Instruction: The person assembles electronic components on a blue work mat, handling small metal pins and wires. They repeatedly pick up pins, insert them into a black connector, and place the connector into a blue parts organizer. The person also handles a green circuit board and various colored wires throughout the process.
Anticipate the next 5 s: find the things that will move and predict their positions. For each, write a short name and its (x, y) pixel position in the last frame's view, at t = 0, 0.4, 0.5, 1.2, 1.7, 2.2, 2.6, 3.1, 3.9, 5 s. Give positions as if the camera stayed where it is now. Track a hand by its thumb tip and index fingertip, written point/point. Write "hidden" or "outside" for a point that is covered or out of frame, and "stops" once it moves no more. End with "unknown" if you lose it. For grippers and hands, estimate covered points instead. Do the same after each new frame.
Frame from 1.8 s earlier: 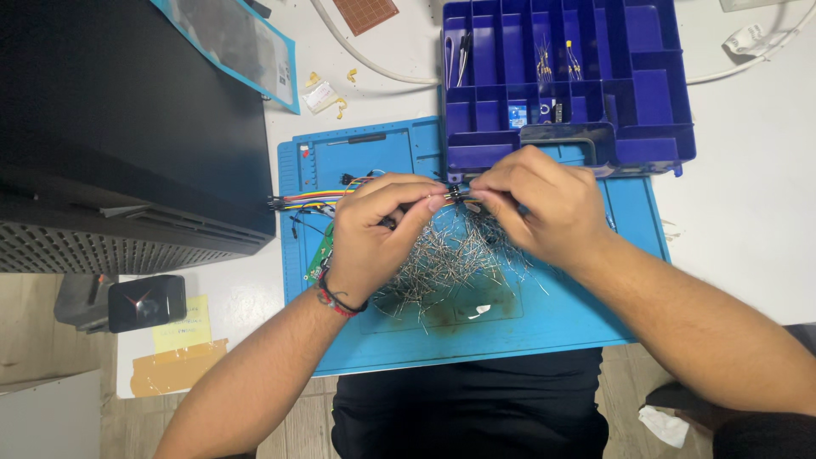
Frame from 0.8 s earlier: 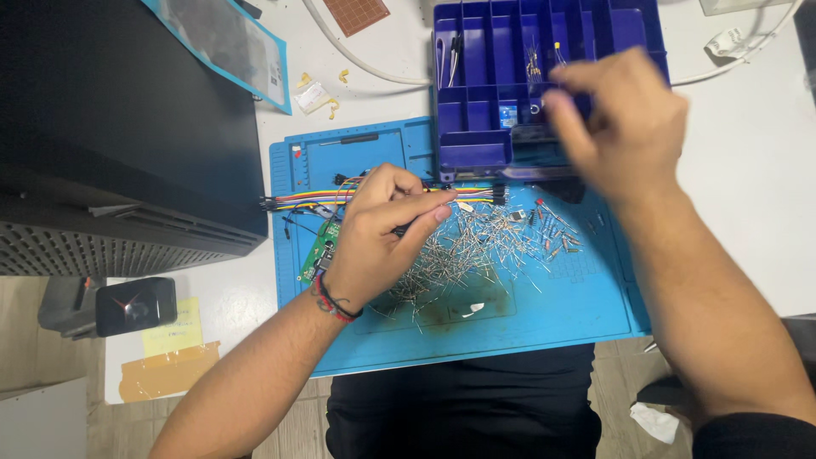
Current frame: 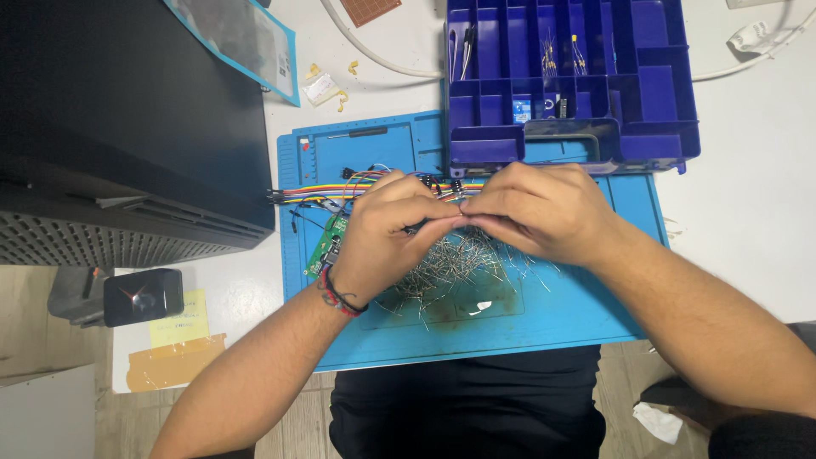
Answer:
small blue resistor with wire leads: (462, 210) (463, 219) (463, 220) (463, 220) (460, 216) (466, 212) (465, 216) (468, 217) (470, 219) (472, 228)
left hand: (461, 217)/(464, 210) (460, 219)/(461, 217) (459, 220)/(460, 218) (457, 217)/(457, 222) (453, 215)/(448, 222) (458, 216)/(464, 210) (458, 218)/(460, 215) (459, 219)/(464, 214) (461, 222)/(467, 219) (463, 225)/(464, 221)
right hand: (469, 211)/(464, 208) (458, 234)/(464, 215) (459, 234)/(465, 218) (465, 223)/(466, 220) (463, 214)/(461, 216) (469, 208)/(466, 210) (469, 207)/(465, 213) (469, 214)/(470, 214) (468, 212)/(477, 218) (469, 221)/(476, 227)

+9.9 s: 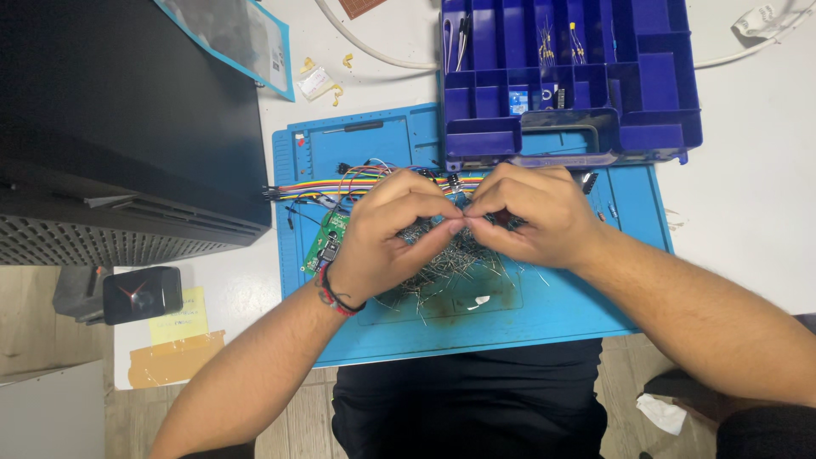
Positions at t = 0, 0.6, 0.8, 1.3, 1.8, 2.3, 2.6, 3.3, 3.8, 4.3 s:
small blue resistor with wire leads: (464, 217) (463, 204) (463, 210) (465, 215) (468, 209) (467, 203) stops
left hand: (461, 221)/(462, 217) (454, 207)/(458, 202) (458, 216)/(466, 210) (458, 213)/(469, 208) (460, 215)/(467, 207) (453, 208)/(463, 206) (448, 207)/(467, 200) (449, 207)/(467, 198) (454, 212)/(471, 204) (455, 211)/(470, 198)
right hand: (462, 214)/(469, 218) (467, 202)/(471, 195) (467, 204)/(462, 200) (468, 211)/(469, 213) (467, 203)/(469, 206) (467, 199)/(469, 202) (468, 197)/(466, 198) (469, 196)/(469, 198) (470, 198)/(471, 197) (452, 226)/(454, 169)

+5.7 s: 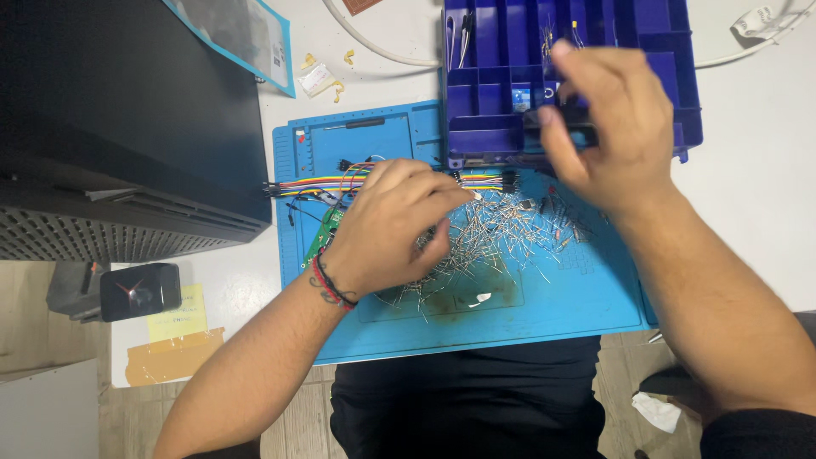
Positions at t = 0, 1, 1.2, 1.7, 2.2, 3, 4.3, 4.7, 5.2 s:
left hand: (443, 220)/(471, 199) (460, 227)/(456, 223) (459, 218)/(455, 222) (460, 217)/(468, 210) (462, 209)/(466, 205) (458, 211)/(469, 205) (462, 215)/(467, 195) (460, 205)/(469, 197) (466, 214)/(468, 199)
right hand: (550, 99)/(564, 48) (483, 204)/(472, 184) (470, 240)/(472, 195) (476, 207)/(478, 204) (474, 207)/(475, 204) (481, 198)/(480, 205) (475, 196)/(474, 193) stops

